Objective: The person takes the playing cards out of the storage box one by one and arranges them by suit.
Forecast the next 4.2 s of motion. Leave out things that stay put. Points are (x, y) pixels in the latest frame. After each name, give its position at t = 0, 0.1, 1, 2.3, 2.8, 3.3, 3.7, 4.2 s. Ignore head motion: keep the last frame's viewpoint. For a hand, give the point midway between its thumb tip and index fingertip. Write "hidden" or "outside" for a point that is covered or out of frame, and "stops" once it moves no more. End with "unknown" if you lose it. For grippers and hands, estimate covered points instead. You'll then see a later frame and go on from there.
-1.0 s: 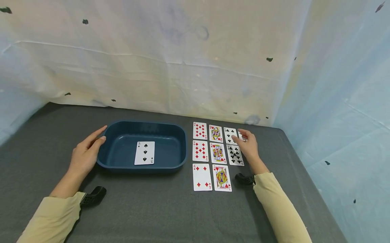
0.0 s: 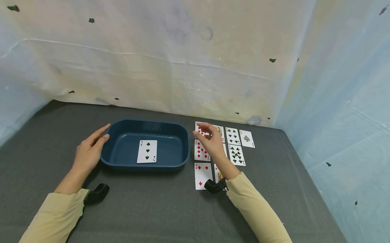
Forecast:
three of spades playing card: (147, 151) (147, 151) (147, 151) (149, 152) (153, 141) (161, 137) (172, 140) (187, 142)
right hand: (194, 129) (189, 129) (147, 136) (149, 151) (153, 142) (160, 137) (172, 140) (187, 142)

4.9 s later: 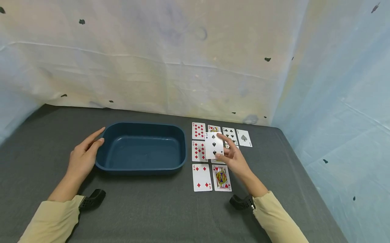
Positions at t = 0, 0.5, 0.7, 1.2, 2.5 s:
three of spades playing card: (215, 145) (235, 149) (240, 150) (251, 153) (250, 156)
right hand: (214, 145) (234, 149) (239, 150) (251, 153) (245, 158)

